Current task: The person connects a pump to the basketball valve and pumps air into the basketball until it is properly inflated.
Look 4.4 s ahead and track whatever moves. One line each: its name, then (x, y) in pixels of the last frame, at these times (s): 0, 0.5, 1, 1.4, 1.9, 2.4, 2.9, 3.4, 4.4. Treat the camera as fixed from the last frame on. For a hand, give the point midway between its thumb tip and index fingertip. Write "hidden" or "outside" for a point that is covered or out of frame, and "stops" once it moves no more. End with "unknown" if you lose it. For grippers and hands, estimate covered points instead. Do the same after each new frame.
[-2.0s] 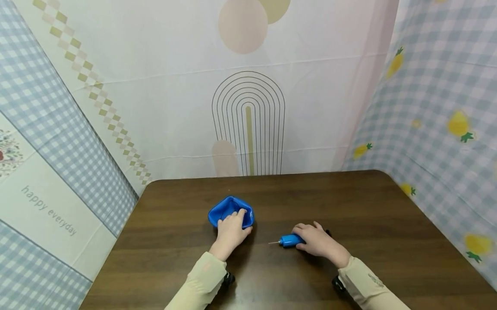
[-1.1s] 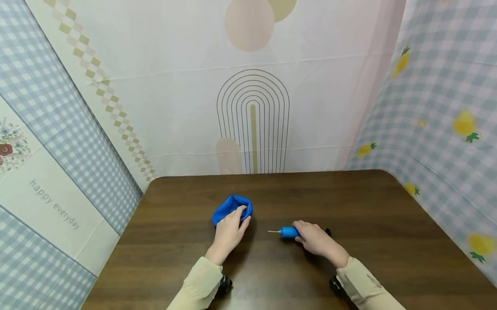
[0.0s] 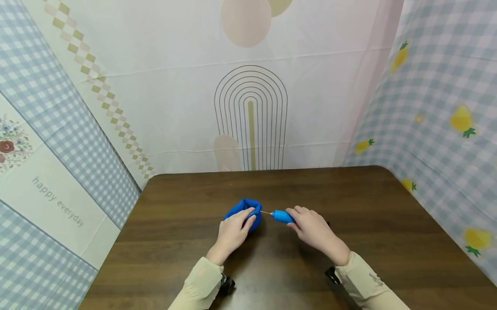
blue and black hand pump: (295, 220) (299, 218) (298, 218) (295, 218) (293, 220) (291, 217) (288, 217) (284, 216) (290, 223)
left hand: (257, 212) (264, 218) (268, 219) (267, 220) (268, 219) (269, 222) (269, 223) (270, 227) (270, 229)

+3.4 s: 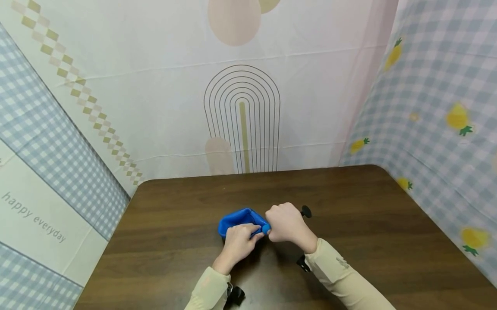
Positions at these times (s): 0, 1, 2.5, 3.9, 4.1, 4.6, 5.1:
deflated blue basketball: (242, 224) (243, 225) (210, 215) (209, 219) stops
blue and black hand pump: (280, 222) (286, 229) (254, 223) stops
left hand: (265, 233) (266, 235) (236, 218) (265, 218) stops
right hand: (276, 226) (279, 234) (269, 223) (295, 210) (274, 219) (271, 219) (300, 205)

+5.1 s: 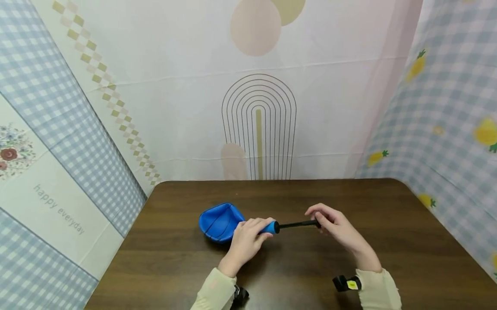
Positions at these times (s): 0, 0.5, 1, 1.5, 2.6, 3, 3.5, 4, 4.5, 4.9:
right hand: (311, 216) (283, 223) (294, 225) (300, 223) (315, 220) (293, 228) (285, 232) (311, 225) (298, 226) (284, 227)

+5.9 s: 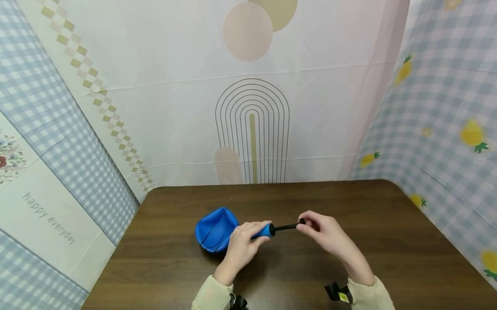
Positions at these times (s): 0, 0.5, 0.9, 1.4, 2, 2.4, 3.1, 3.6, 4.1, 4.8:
right hand: (299, 225) (279, 231) (293, 226) (307, 224) (278, 232) (285, 237) (299, 226) (280, 235) (290, 233) (299, 233)

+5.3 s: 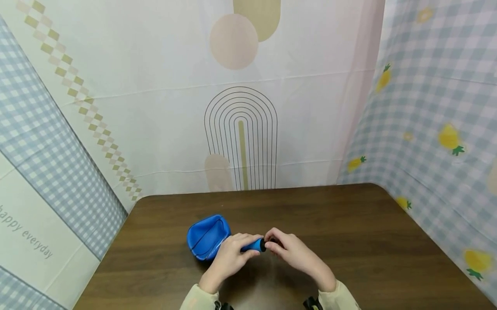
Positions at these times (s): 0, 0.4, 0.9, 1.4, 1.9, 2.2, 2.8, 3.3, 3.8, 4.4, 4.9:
right hand: (266, 243) (275, 237) (292, 234) (271, 235) (272, 240) (290, 232) (279, 232) (271, 238) (298, 227) (274, 237) (277, 240)

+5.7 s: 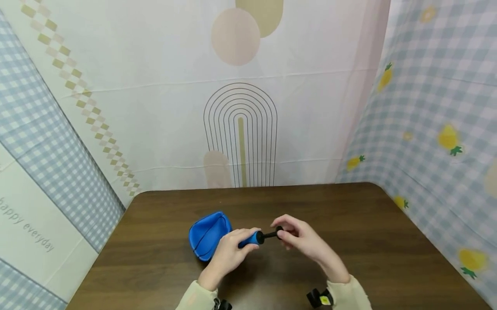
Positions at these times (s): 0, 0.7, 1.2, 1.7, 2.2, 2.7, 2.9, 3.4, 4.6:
blue and black hand pump: (248, 239) (246, 238) (242, 236) (244, 239) (240, 232) (239, 233) (241, 235) (246, 238) (246, 239)
left hand: (262, 237) (259, 236) (256, 234) (257, 236) (254, 230) (253, 231) (254, 234) (259, 237) (259, 238)
right hand: (277, 230) (272, 231) (286, 227) (260, 237) (279, 227) (271, 230) (262, 233) (267, 237) (261, 237)

